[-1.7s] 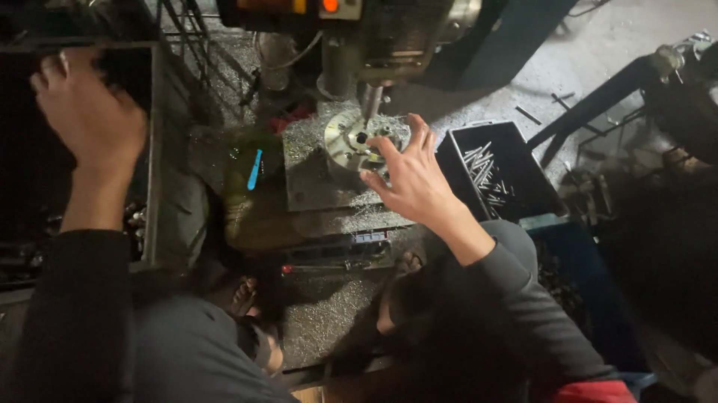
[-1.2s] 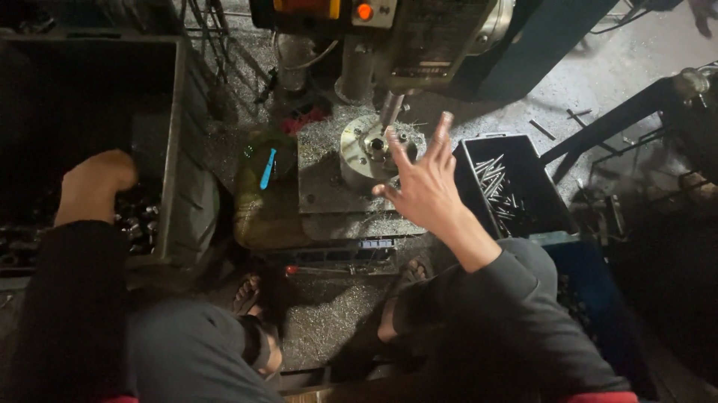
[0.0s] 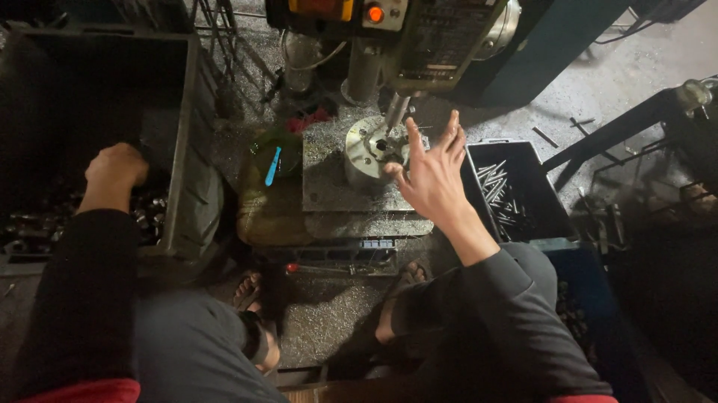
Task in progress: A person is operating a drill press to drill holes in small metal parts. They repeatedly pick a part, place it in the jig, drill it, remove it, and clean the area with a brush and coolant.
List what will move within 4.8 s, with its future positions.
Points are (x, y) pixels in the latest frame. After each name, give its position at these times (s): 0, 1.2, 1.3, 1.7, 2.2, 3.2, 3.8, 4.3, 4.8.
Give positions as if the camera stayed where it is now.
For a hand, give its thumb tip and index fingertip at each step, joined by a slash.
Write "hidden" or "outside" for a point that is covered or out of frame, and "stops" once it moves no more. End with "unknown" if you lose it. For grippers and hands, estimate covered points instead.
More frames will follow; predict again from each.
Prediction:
small metal fitting: hidden hidden (129, 108) (284, 118) (319, 131) (369, 140) (379, 137) stops
left hand: (139, 176)/(131, 172) (143, 142)/(127, 134) (151, 120)/(143, 109) (305, 126)/(303, 112) (335, 134)/(336, 121) (375, 149)/(381, 135) (371, 148)/(381, 133) (367, 146)/(372, 139) (367, 153)/(375, 146)
right hand: (385, 163)/(407, 122) (398, 143)/(400, 149) (401, 145)/(407, 149) (375, 170)/(379, 154) (378, 184)/(389, 141) (397, 165)/(421, 142) (413, 170)/(421, 146) (414, 171)/(427, 142) (422, 175)/(432, 151)

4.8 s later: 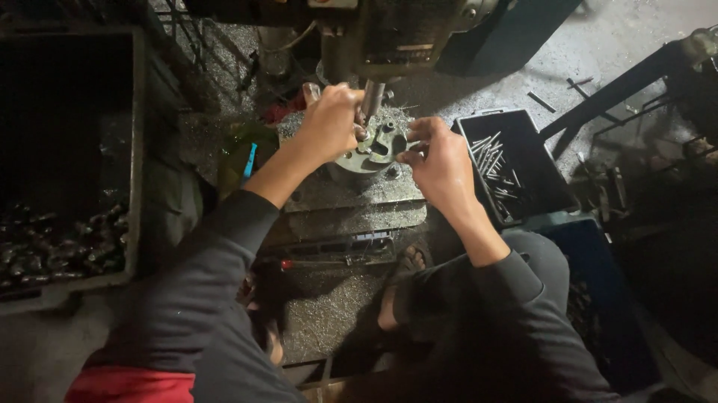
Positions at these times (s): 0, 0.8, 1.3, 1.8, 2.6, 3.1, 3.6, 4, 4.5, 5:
small metal fitting: (359, 121) (357, 109) (358, 105) (353, 105) (350, 103) (362, 114) (359, 109) (337, 94) (283, 63) (287, 65)
left hand: (349, 134)/(356, 126) (354, 124)/(360, 94) (363, 128)/(362, 100) (357, 114)/(356, 103) (359, 118)/(359, 105) (349, 97)/(350, 95) (361, 121)/(358, 105) (350, 115)/(342, 97) (293, 72)/(294, 59) (301, 76)/(301, 62)
right hand: (406, 154)/(415, 127) (372, 193)/(390, 161) (368, 175)/(395, 164) (385, 174)/(390, 149) (384, 171)/(391, 163) (396, 165)/(395, 152) (386, 165)/(389, 159) (394, 174)/(387, 161) (333, 179)/(337, 152) (353, 156)/(354, 116)

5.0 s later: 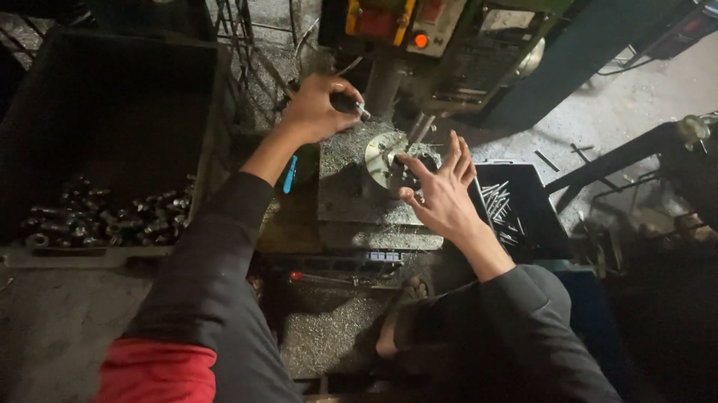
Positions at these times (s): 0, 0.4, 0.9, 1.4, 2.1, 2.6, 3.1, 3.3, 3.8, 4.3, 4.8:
small metal fitting: (351, 105) (353, 109) (349, 107) (351, 108) (350, 108) (360, 120) (392, 157) (405, 161) (417, 172) (414, 161) (408, 173)
left hand: (361, 116)/(363, 104) (364, 114)/(367, 106) (360, 114)/(363, 105) (361, 113)/(366, 106) (360, 114)/(362, 106) (366, 129)/(373, 118) (392, 162)/(395, 149) (409, 164)/(404, 151) (414, 174)/(420, 173) (418, 170)/(417, 163) (410, 163)/(405, 163)
right hand: (401, 190)/(400, 156) (397, 196)/(401, 160) (413, 158)/(412, 169) (388, 176)/(404, 174) (393, 183)/(400, 165) (391, 179)/(407, 166) (413, 174)/(424, 163) (413, 171)/(418, 167) (414, 168)/(418, 165) (419, 165)/(423, 163) (419, 173)/(424, 164)

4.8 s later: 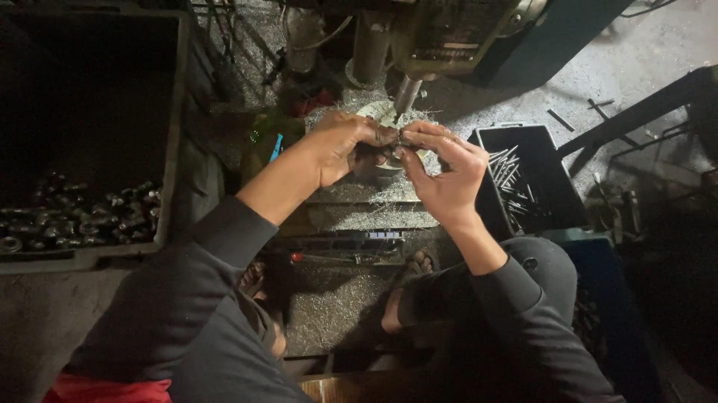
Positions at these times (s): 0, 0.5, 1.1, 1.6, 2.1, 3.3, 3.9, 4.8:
blue toothbrush: (276, 149) (276, 149) (276, 149) (276, 149) hidden (257, 149) (271, 139) (334, 137)
small metal fitting: (393, 146) (372, 116) (391, 116) (389, 118) (386, 128) stops
left hand: (394, 135)/(390, 135) (380, 125)/(382, 107) (385, 125)/(405, 104) (390, 126)/(395, 112) (335, 88)/(346, 73) (257, 190)/(251, 160) (259, 181)/(259, 152) (316, 167)/(329, 143)
right hand: (401, 146)/(406, 136) (442, 131)/(454, 116) (436, 154)/(437, 146) (433, 155)/(436, 142) (401, 148)/(429, 136) (418, 137)/(434, 119) (422, 141)/(428, 126) outside

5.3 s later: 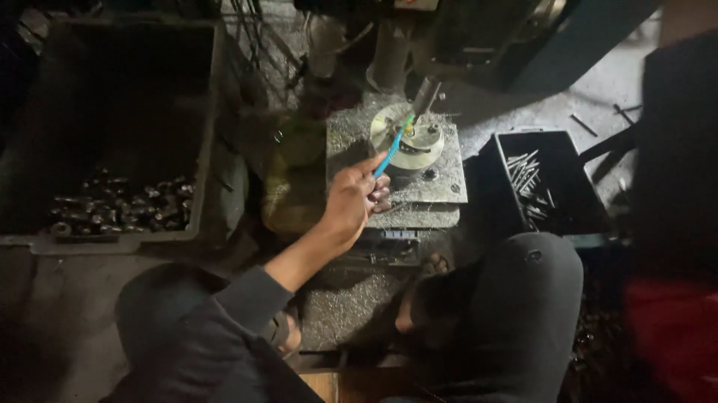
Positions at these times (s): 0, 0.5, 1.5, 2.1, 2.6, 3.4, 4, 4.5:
blue toothbrush: (390, 152) (389, 146) (294, 142) (299, 141) hidden hidden (294, 155) (294, 155)
drill press feed lever: hidden hidden (597, 92) (549, 98) stops
left hand: (372, 180)/(384, 151) (375, 175)/(384, 144) (291, 171)/(276, 141) (303, 168)/(283, 138) (344, 105)/(330, 71) (345, 102)/(332, 72) (137, 108)/(111, 106) (150, 161)/(132, 155)

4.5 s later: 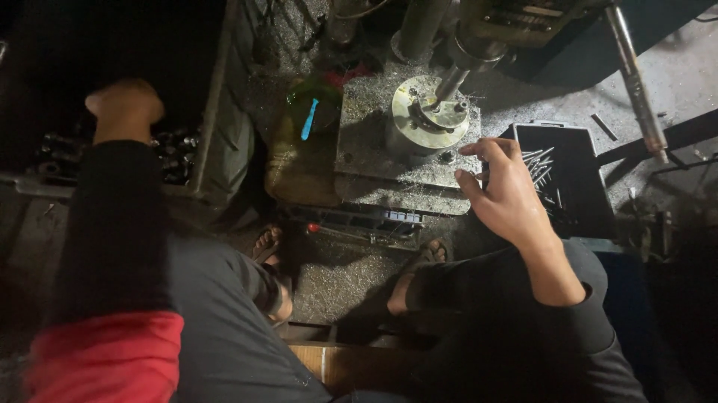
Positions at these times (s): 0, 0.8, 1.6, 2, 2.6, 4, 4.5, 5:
small metal fitting: hidden (164, 56) (172, 15) (177, 1) (203, 44) hidden hidden hidden
left hand: (156, 113)/(138, 104) (155, 55)/(157, 51) (188, 12)/(181, 0) (193, 0)/outside (198, 25)/(201, 25) (408, 137)/(432, 78) (436, 133)/(441, 105) (437, 127)/(437, 109)
right hand: (462, 175)/(463, 155) (461, 178)/(462, 156) (450, 165)/(446, 119) (444, 149)/(468, 92) (460, 145)/(489, 102) (482, 196)/(475, 180) (455, 183)/(461, 156) (471, 183)/(467, 166)

